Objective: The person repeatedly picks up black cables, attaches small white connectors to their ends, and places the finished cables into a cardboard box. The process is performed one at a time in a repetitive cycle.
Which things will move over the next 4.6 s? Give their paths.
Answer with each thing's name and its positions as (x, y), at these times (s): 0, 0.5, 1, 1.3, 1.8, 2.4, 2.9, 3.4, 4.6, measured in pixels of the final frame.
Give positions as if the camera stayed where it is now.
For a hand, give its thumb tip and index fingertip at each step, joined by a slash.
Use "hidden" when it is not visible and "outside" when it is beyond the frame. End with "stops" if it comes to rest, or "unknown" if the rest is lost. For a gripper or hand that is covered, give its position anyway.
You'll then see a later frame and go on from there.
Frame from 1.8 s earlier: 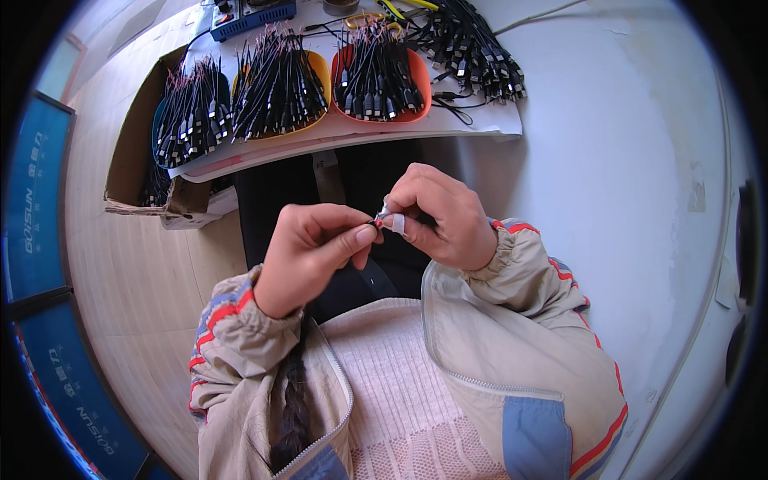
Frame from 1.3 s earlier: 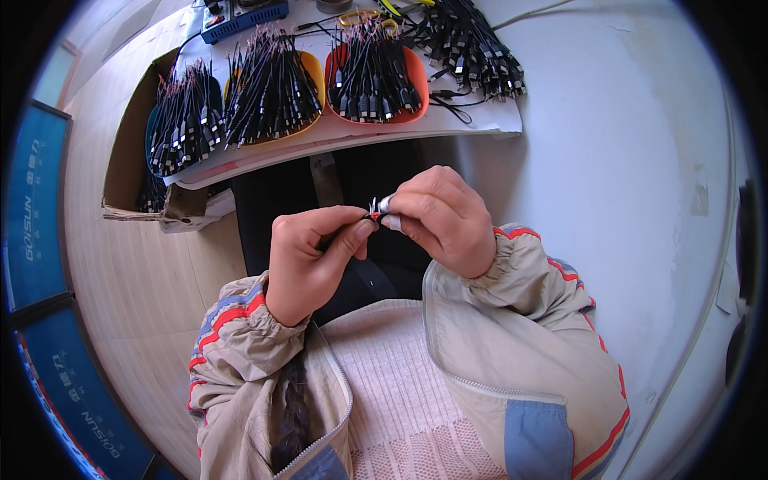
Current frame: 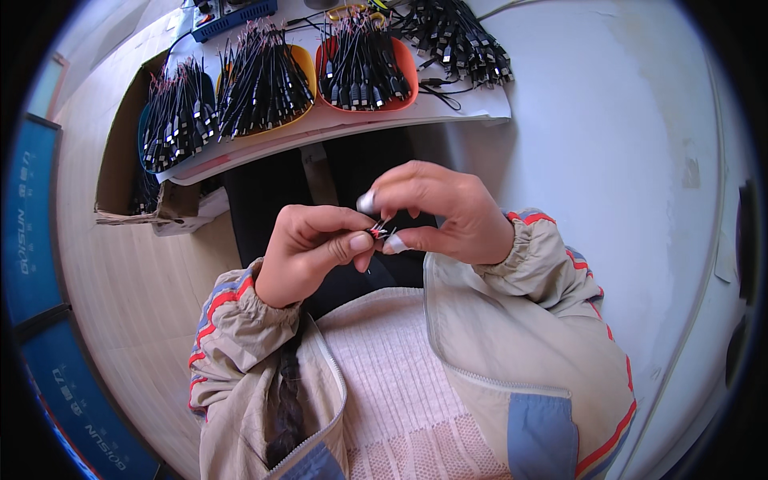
black multi-head cable bundle: (373, 233) (363, 242) (371, 239) (378, 233) (379, 231) (383, 253) (379, 236) (375, 212) (402, 126)
left hand: (367, 238)/(378, 239) (352, 243)/(363, 238) (366, 246)/(375, 237) (362, 233)/(373, 225) (363, 230)/(370, 223) (369, 253)/(386, 247) (368, 244)/(375, 233) (354, 236)/(368, 207) (383, 143)/(395, 127)
right hand: (395, 243)/(376, 204) (425, 155)/(429, 140) (389, 237)/(386, 220) (393, 222)/(381, 225) (391, 232)/(385, 232) (404, 246)/(404, 239) (417, 242)/(420, 225) (388, 213)/(380, 218) (430, 146)/(442, 107)

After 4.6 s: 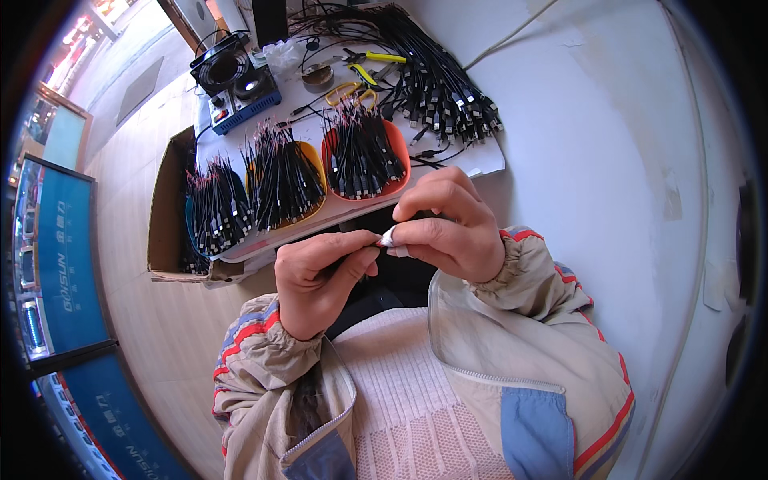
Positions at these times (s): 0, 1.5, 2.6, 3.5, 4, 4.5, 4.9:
black multi-head cable bundle: (379, 241) (382, 96) (304, 79) (304, 109) (306, 106) (242, 85) (241, 91)
left hand: (368, 253)/(375, 240) (372, 93)/(380, 90) (307, 46)/(307, 39) (312, 83)/(311, 83) (311, 77)/(315, 74) (238, 84)/(241, 79) (237, 93)/(239, 90)
right hand: (403, 249)/(402, 229) (404, 106)/(402, 89) (447, 135)/(447, 132) (437, 160)/(439, 157) stops

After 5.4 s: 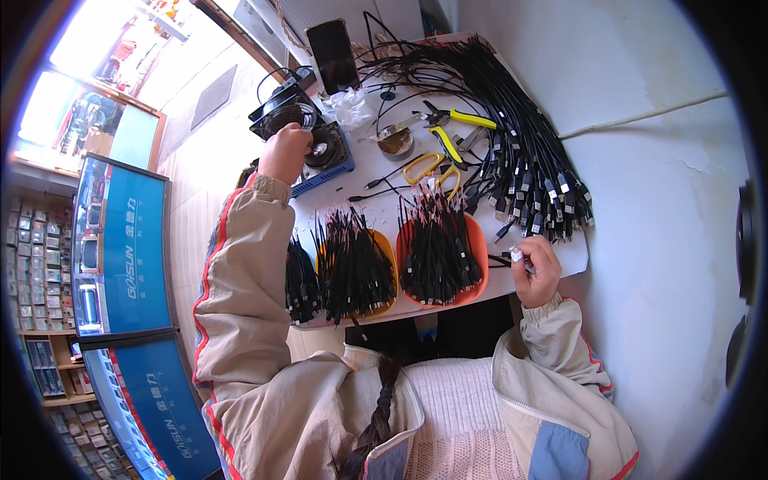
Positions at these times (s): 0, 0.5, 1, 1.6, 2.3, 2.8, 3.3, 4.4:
black multi-head cable bundle: (311, 146) (229, 261) (145, 304) (241, 190) hidden hidden hidden hidden
short black cable: hidden hidden hidden hidden (359, 307) (365, 338) (387, 325) (378, 379)
short black cable: hidden hidden hidden hidden hidden hidden (289, 254) (329, 371)
left hand: (306, 149)/(308, 145) (228, 266)/(223, 258) (103, 288)/(103, 277) (235, 183)/(236, 183) (336, 337)/(335, 328) (280, 304)/(276, 301) (306, 239)/(294, 235) (307, 344)/(320, 337)
right hand: (518, 256)/(520, 251) (527, 239)/(531, 241) (529, 234)/(531, 233) (529, 240)/(531, 239) (386, 332)/(388, 316) (373, 353)/(378, 349) (391, 343)/(398, 337) (385, 391)/(387, 383)

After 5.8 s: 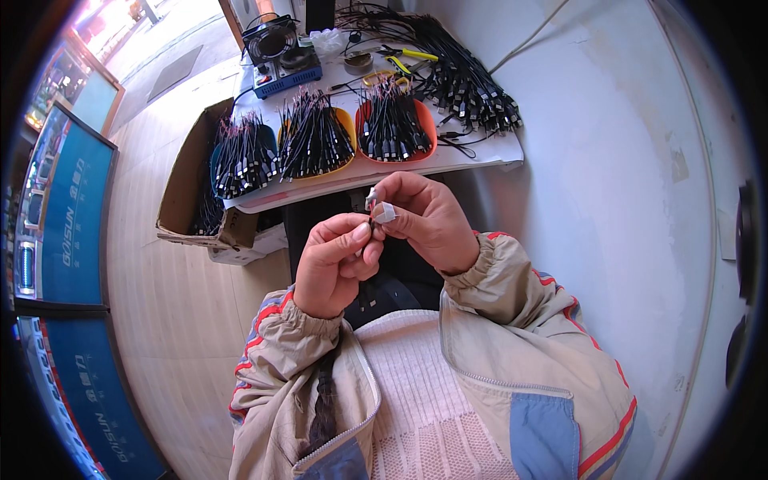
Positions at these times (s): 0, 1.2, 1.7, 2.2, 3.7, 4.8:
short black cable: (371, 226) (382, 224) (370, 207) (372, 199) (411, 209) (427, 159)
short black cable: hidden hidden (415, 132) (385, 178) hidden hidden
left hand: (358, 226)/(374, 232) (377, 235)/(385, 220) (364, 206)/(372, 200) (364, 164)/(378, 158) (403, 209)/(415, 206) (437, 117)/(448, 124)
right hand: (385, 209)/(376, 201) (384, 210)/(372, 208) (421, 125)/(432, 128) (402, 203)/(413, 204) (423, 195)/(415, 188) (406, 277)/(412, 265)

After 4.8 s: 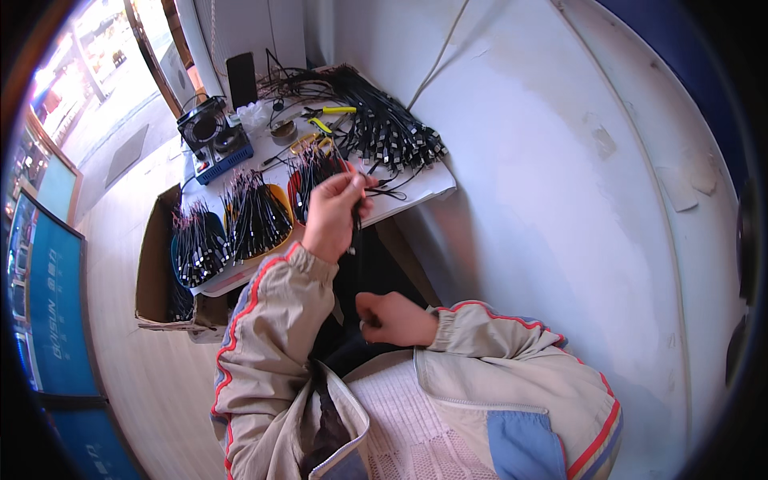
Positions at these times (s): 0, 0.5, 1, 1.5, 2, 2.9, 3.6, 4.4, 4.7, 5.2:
short black cable: (356, 216) (329, 264) (344, 242) (352, 263) (364, 278) (363, 281) (347, 281) (352, 290) (348, 291) (361, 298)
long black USB cable: (360, 258) (332, 216) hidden hidden hidden hidden hidden hidden hidden hidden
left hand: (357, 174)/(369, 178) (324, 260)/(337, 257) (338, 244)/(344, 229) (348, 268)/(360, 260) (357, 285)/(367, 274) (357, 284)/(367, 281) (345, 286)/(354, 289) (346, 302)/(347, 289) (345, 299)/(346, 291) (351, 311)/(353, 294)
right hand: (367, 327)/(370, 314) (368, 212)/(358, 209) (364, 240)/(367, 231) (369, 252)/(364, 243) (375, 259)/(359, 260) (361, 261)/(351, 255) (369, 225)/(377, 239) (361, 287)/(363, 285) (371, 291)/(369, 276) (371, 292)/(369, 299)

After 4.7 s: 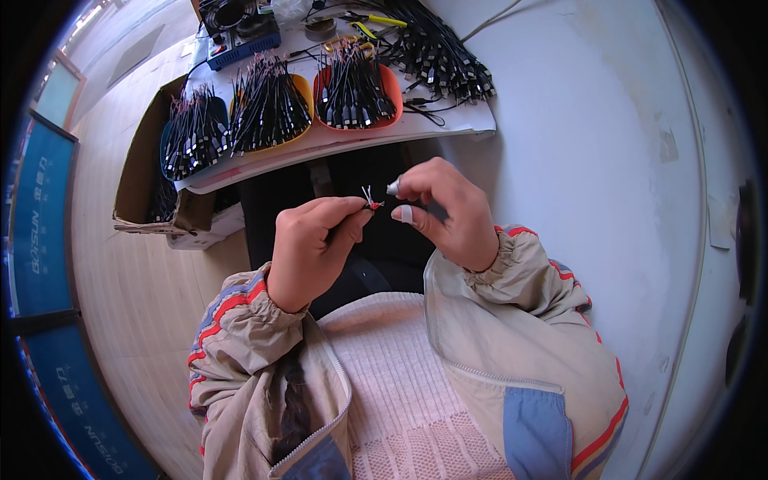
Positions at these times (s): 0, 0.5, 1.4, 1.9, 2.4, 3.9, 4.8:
short black cable: (368, 206) (382, 218) (374, 244) (361, 251) (374, 238) (372, 243) (321, 14)
left hand: (362, 216)/(366, 207) (366, 232)/(375, 211) (366, 250)/(372, 247) (352, 253)/(360, 245) (359, 239)/(366, 235) (358, 248)/(370, 239) (319, 16)/(322, 12)
right hand: (398, 212)/(400, 193) (395, 214)/(390, 222) (394, 241)/(386, 230) (407, 232)/(398, 212) (382, 233)/(379, 240) (393, 252)/(391, 232) (329, 252)/(324, 251)

